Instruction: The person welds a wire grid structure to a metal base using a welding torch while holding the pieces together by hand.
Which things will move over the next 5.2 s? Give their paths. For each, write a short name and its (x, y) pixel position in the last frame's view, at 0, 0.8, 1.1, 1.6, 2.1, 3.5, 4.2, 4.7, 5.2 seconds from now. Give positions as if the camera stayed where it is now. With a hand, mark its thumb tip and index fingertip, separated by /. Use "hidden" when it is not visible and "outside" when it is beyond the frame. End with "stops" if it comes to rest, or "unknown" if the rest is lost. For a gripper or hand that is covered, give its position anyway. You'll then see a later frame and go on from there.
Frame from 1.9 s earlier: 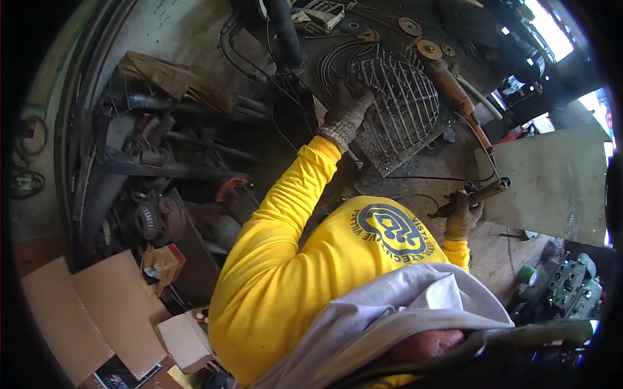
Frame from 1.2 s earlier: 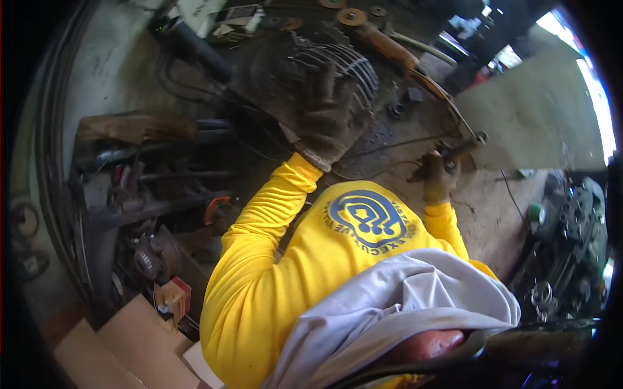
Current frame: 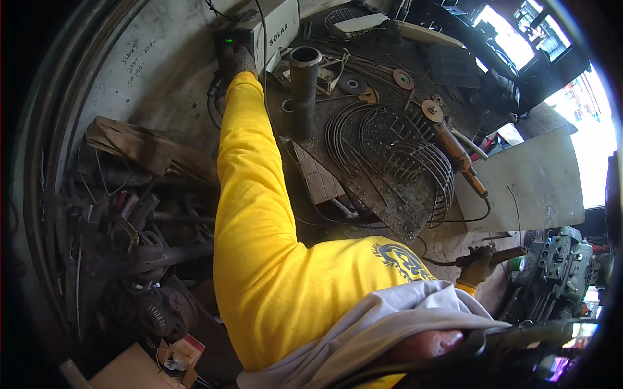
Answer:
dome-shaped wire grid cage: (421, 175) (421, 175) (421, 175) (421, 175) (421, 175) (421, 175) (409, 170) (394, 191) (403, 195)
welding electrode holder with rod: (499, 257) (497, 253) (497, 253) (496, 255) (494, 254) (490, 258) (491, 234) (491, 236) (478, 238)
left hand: (242, 44)/(234, 44) (245, 47)/(240, 46) (245, 46)/(240, 44) (246, 48)/(241, 47) (242, 48)/(236, 47) (258, 78)/(251, 77) (410, 148)/(409, 147) (381, 192)/(370, 184) (389, 189)/(385, 179)
right hand: (489, 246)/(487, 245) (486, 245)/(483, 245) (485, 245)/(482, 245) (485, 247)/(482, 247) (485, 246)/(482, 245) (484, 250)/(487, 245) (475, 242)/(482, 231) (475, 244)/(478, 233) (463, 244)/(466, 235)

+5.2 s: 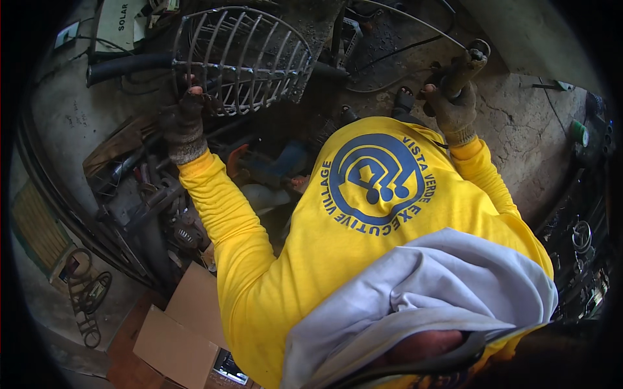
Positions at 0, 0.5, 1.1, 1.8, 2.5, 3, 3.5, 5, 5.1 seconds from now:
dome-shaped wire grid cage: (243, 61) (250, 78) (245, 80) (242, 95) (203, 80) (201, 77) (210, 120) (263, 117) (262, 116)
welding electrode holder with rod: (462, 73) (447, 76) (398, 73) (382, 77) (385, 68) (383, 64) (383, 53) (376, 79) (380, 78)
left hand: (194, 83)/(187, 77) (218, 69)/(214, 55) (212, 64)/(209, 66) (208, 81)/(205, 82) (160, 67)/(160, 62) (160, 62)/(161, 58) (172, 132)/(166, 128) (221, 121)/(222, 124) (219, 120)/(220, 121)
right hand: (426, 86)/(437, 69) (415, 93)/(427, 74) (366, 94)/(378, 75) (352, 101)/(363, 81) (355, 92)/(365, 74) (354, 87)/(364, 70) (354, 81)/(364, 63) (360, 101)/(358, 80) (362, 100)/(360, 80)

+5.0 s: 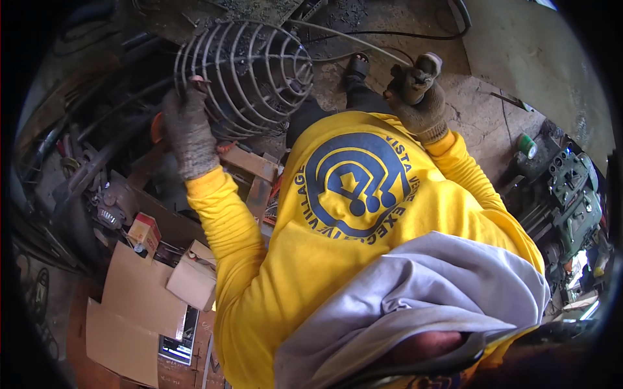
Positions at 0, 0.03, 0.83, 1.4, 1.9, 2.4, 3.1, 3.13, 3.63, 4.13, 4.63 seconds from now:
left hand: (197, 77)/(193, 81) (195, 75)/(191, 76) (202, 77)/(188, 67) (204, 77)/(189, 66) (199, 76)/(185, 67) stops
right hand: (390, 93)/(397, 71) (392, 93)/(399, 72) (392, 99)/(399, 76) (392, 99)/(399, 78) (393, 104)/(397, 90) (391, 102)/(396, 79) (391, 100)/(398, 77) (391, 101)/(398, 78) (386, 107)/(395, 83) (389, 102)/(395, 80) (392, 104)/(400, 74)

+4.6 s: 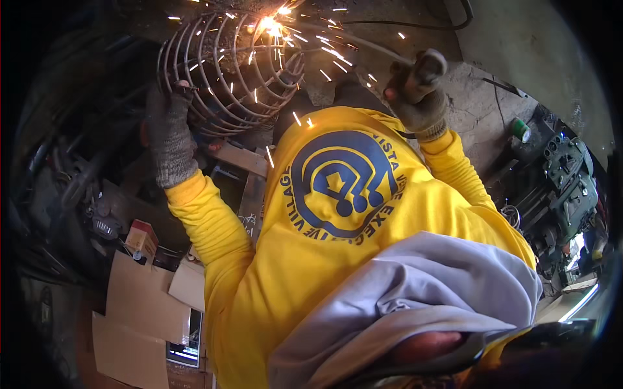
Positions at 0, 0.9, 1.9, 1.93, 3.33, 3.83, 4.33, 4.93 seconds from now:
left hand: (185, 80)/(174, 72) (186, 77)/(172, 68) (184, 83)/(162, 70) (185, 83)/(158, 69) (182, 83)/(166, 68) (183, 80)/(171, 70) (181, 85)/(174, 80) (185, 79)/(171, 79)
right hand: (389, 95)/(396, 64) (391, 88)/(397, 67) (390, 86)/(396, 62) (389, 87)/(394, 63) (388, 88)/(396, 62) (385, 93)/(393, 69) (384, 88)/(392, 66) (387, 82)/(395, 62)

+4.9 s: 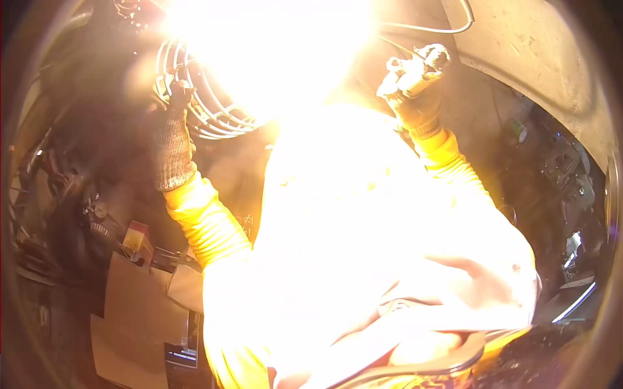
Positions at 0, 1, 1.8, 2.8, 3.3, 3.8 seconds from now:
welding electrode holder with rod: (422, 71) (408, 80) (405, 76) (407, 79) (402, 80) hidden
right hand: (384, 84)/(392, 63) (378, 98)/(385, 75) (376, 93)/(382, 71) (378, 96)/(384, 77) (379, 93)/(380, 77) (377, 90)/(383, 72)

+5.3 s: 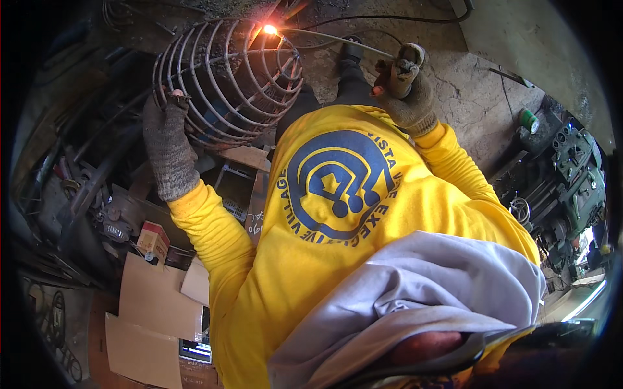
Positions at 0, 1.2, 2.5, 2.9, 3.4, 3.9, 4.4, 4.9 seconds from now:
welding electrode holder with rod: (405, 71) (417, 60) (406, 70) (401, 73) (401, 73) (402, 72) (409, 74) (401, 72)
left hand: (175, 92)/(166, 84) (181, 92)/(169, 82) (181, 77)/(172, 74) (182, 80)/(172, 72) (181, 81)/(169, 76) (179, 62)/(176, 71) (180, 81)/(169, 74) (181, 80)/(173, 75)
right hand: (378, 90)/(382, 71) (380, 85)/(389, 56) (380, 90)/(385, 63) (376, 92)/(382, 65) (376, 91)/(381, 71) (377, 88)/(377, 62) (378, 81)/(378, 65) (376, 90)/(381, 72)

